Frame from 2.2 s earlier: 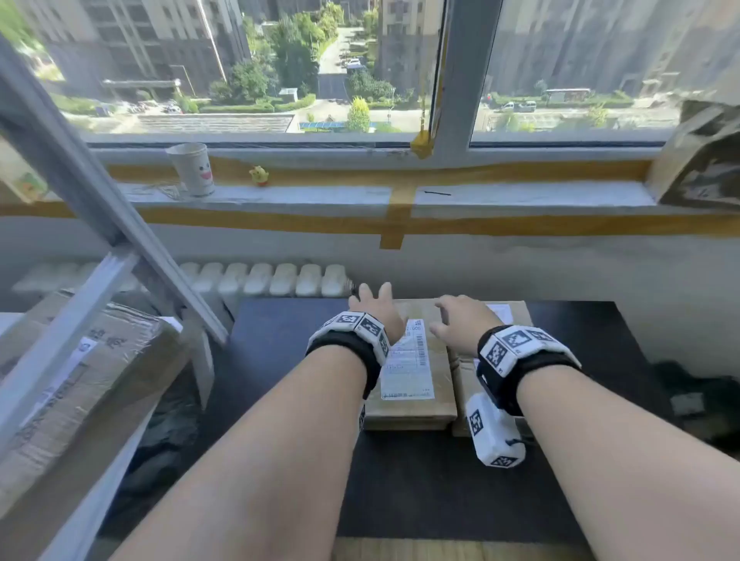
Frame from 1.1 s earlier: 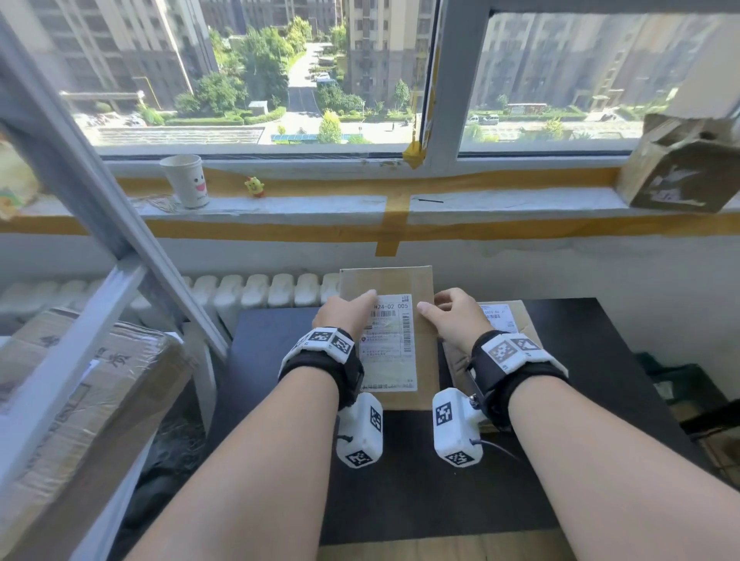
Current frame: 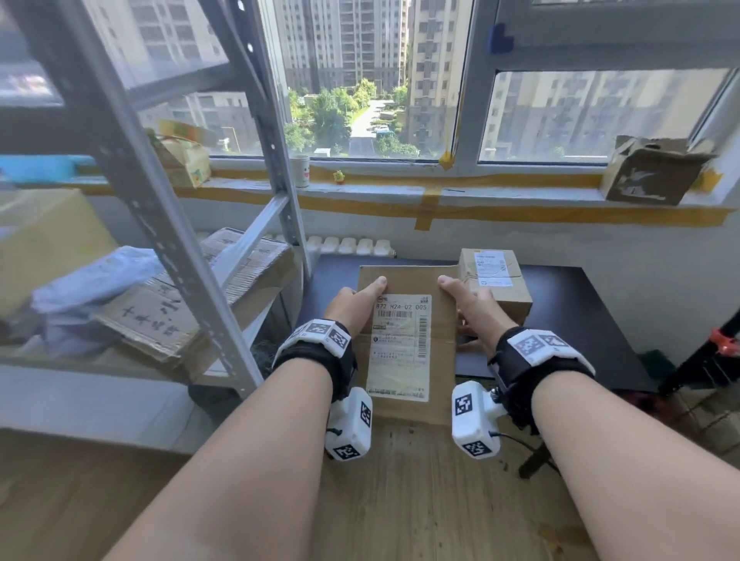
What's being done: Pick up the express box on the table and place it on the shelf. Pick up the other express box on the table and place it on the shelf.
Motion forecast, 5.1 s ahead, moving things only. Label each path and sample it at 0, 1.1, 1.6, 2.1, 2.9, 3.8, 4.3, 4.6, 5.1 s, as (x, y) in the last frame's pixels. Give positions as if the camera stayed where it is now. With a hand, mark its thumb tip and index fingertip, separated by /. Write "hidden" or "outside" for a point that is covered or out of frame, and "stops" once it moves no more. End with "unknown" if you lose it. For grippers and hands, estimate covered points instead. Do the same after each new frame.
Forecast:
cardboard express box with large white label: (405, 344) outside outside outside outside outside outside stops
left hand: (384, 272)/(368, 299) outside outside outside outside outside outside outside outside
right hand: (437, 271)/(448, 296) outside outside outside outside outside outside outside outside

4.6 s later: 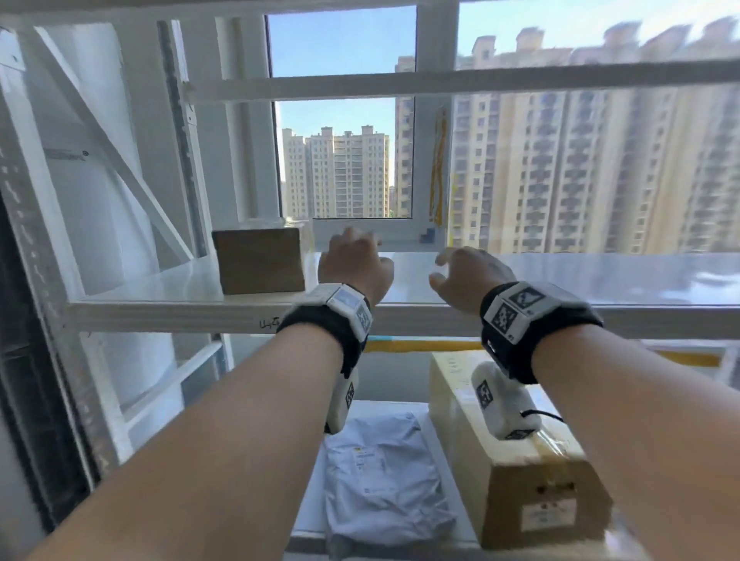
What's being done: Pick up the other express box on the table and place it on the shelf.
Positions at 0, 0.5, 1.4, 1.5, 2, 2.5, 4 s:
left hand: (381, 254)/(378, 240) (674, 350)/(656, 327) outside outside outside outside outside
right hand: (435, 268)/(437, 262) outside/(739, 363) outside outside outside outside outside

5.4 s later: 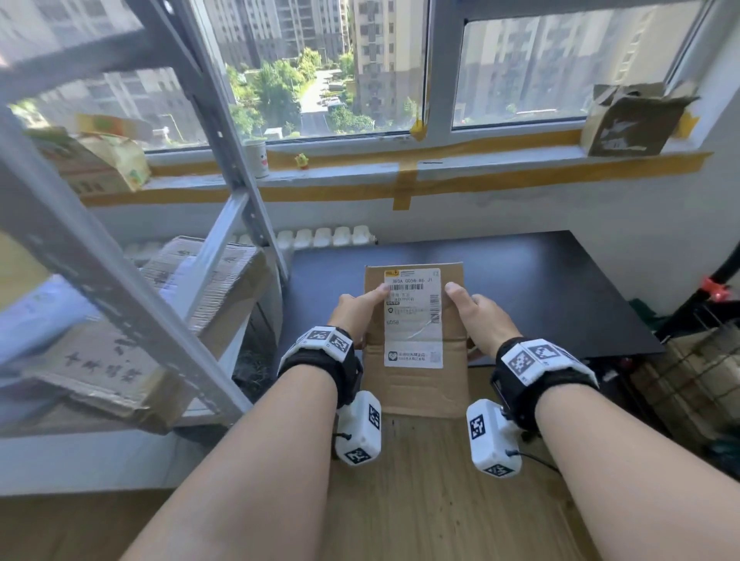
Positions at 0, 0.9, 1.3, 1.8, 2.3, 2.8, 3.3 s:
cardboard express box with yellow-marked label: (415, 338) outside outside hidden outside outside outside
left hand: (391, 279)/(373, 302) outside unknown
right hand: (445, 277)/(449, 317) outside/(136, 358) unknown

